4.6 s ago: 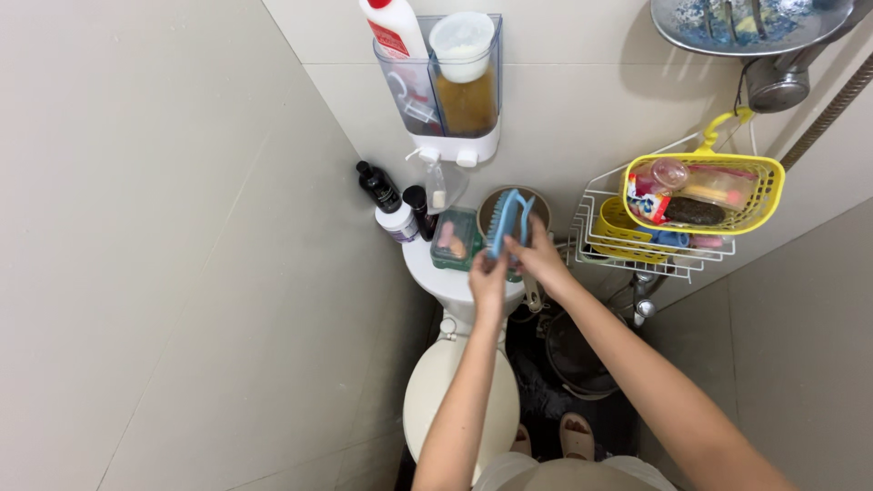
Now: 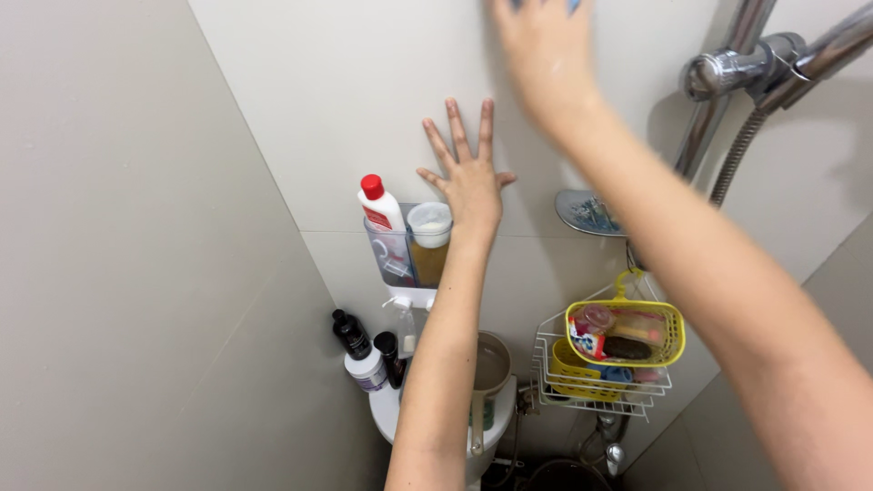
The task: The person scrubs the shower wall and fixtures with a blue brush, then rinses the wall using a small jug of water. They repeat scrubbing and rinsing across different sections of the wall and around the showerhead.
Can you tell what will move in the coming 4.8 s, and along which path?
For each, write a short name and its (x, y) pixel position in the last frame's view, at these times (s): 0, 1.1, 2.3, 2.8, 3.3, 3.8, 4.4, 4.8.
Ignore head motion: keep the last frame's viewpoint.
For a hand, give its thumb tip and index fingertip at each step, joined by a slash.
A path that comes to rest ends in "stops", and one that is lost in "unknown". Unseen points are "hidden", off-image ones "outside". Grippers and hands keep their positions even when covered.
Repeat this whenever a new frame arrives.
blue scrub brush: (546, 4) (588, 45) (532, 139) (498, 100) (494, 87) (509, 143) (506, 216) (539, 256)
left hand: (512, 180)/(489, 101) (510, 179)/(488, 103) (437, 187)/(474, 115) (416, 167)/(424, 111) (405, 198)/(417, 171) (446, 227)/(447, 207) stops
right hand: (528, 71)/(501, 7) (582, 89)/(572, 38) (563, 160)/(515, 144) (519, 149)/(480, 112) (502, 135)/(476, 87) (511, 185)/(492, 147) (519, 248)/(489, 218) (535, 275)/(505, 255)

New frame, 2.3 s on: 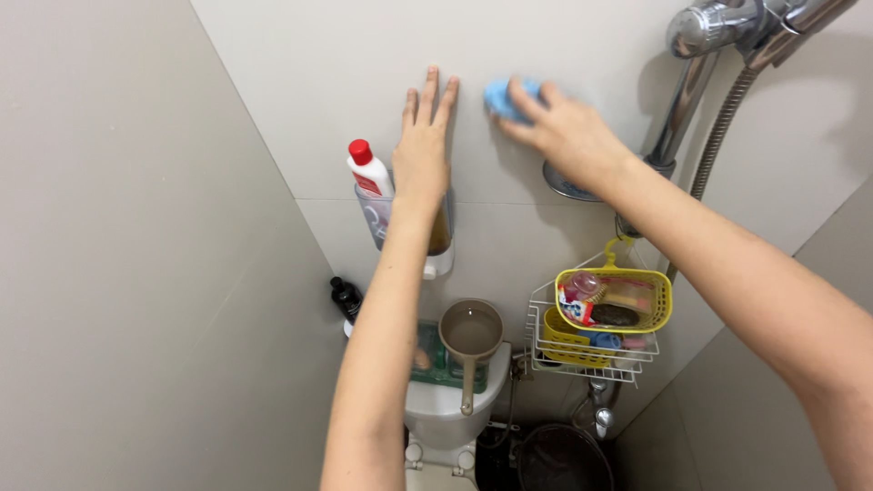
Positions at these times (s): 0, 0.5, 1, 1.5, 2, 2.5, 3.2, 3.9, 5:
blue scrub brush: (513, 100) (479, 57) (476, 43) (494, 105) (492, 183) (526, 224) (531, 207) (675, 195) (652, 233)
left hand: (417, 151)/(453, 74) (394, 130)/(399, 68) (382, 163)/(394, 134) (427, 194)/(428, 173) (423, 191)/(426, 177) (424, 190)/(424, 177) (422, 192)/(423, 175) (562, 173)/(542, 133) (581, 176)/(537, 123)
right hand: (546, 122)/(495, 105) (502, 111)/(460, 70) (486, 96)/(456, 42) (496, 150)/(476, 109) (506, 216)/(474, 185) (522, 244)/(492, 223) (532, 233)/(503, 204) (659, 219)/(676, 176) (641, 241)/(658, 207)

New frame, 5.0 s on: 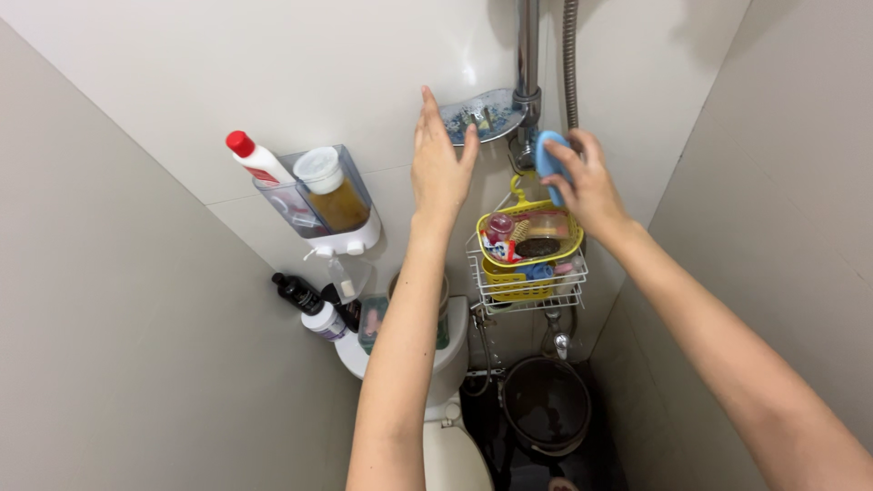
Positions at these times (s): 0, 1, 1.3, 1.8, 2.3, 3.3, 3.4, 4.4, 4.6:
blue scrub brush: (551, 165) (596, 49) (600, 123) (591, 46) (594, 60) (672, 87) (689, 48) (642, 141) (674, 58)
right hand: (546, 174)/(548, 139) (581, 81)/(587, 49) (590, 148)/(582, 117) (589, 87)/(583, 56) (586, 76)/(606, 45) (669, 87)/(696, 69) (682, 54)/(710, 35) (634, 138)/(654, 126) (661, 60)/(687, 44)

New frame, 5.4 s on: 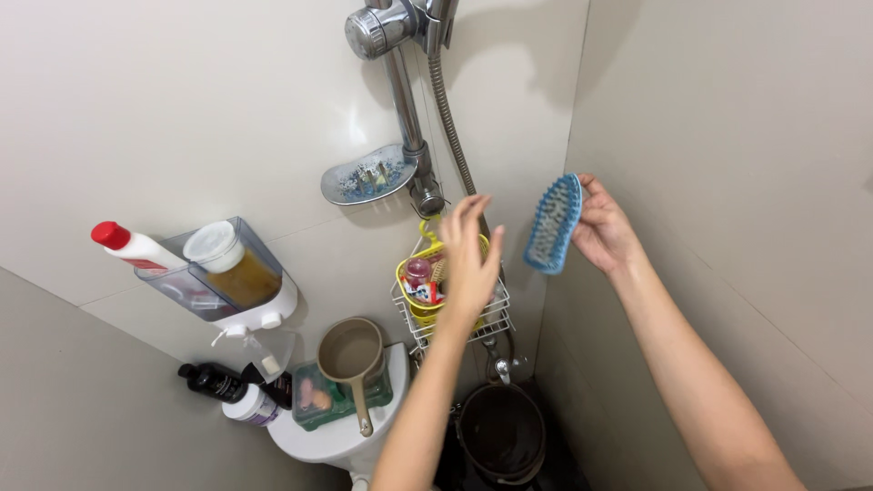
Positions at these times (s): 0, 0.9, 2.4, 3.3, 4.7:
blue scrub brush: (554, 224) (552, 254) (584, 247) (612, 166) (623, 138)
left hand: (497, 236)/(483, 207) (559, 250)/(548, 248) (596, 244)/(569, 237) (628, 172)/(597, 162) (636, 152)/(595, 122)
right hand: (574, 207)/(577, 181) (677, 265)/(671, 255) (685, 275)/(677, 265) (684, 281)/(678, 269) (643, 195)/(645, 167)

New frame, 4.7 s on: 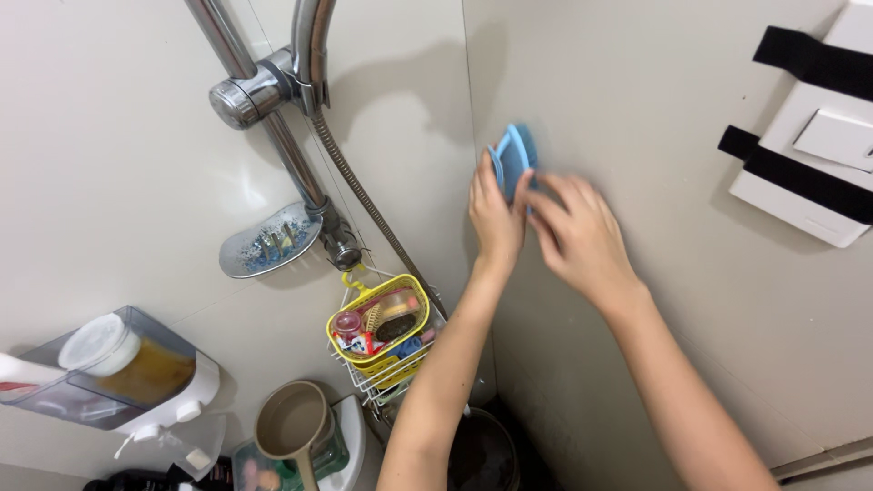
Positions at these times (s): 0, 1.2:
blue scrub brush: (514, 162) (449, 146)
left hand: (528, 174)/(486, 151) (376, 138)/(364, 118)
right hand: (535, 220)/(530, 194) (460, 182)/(434, 115)

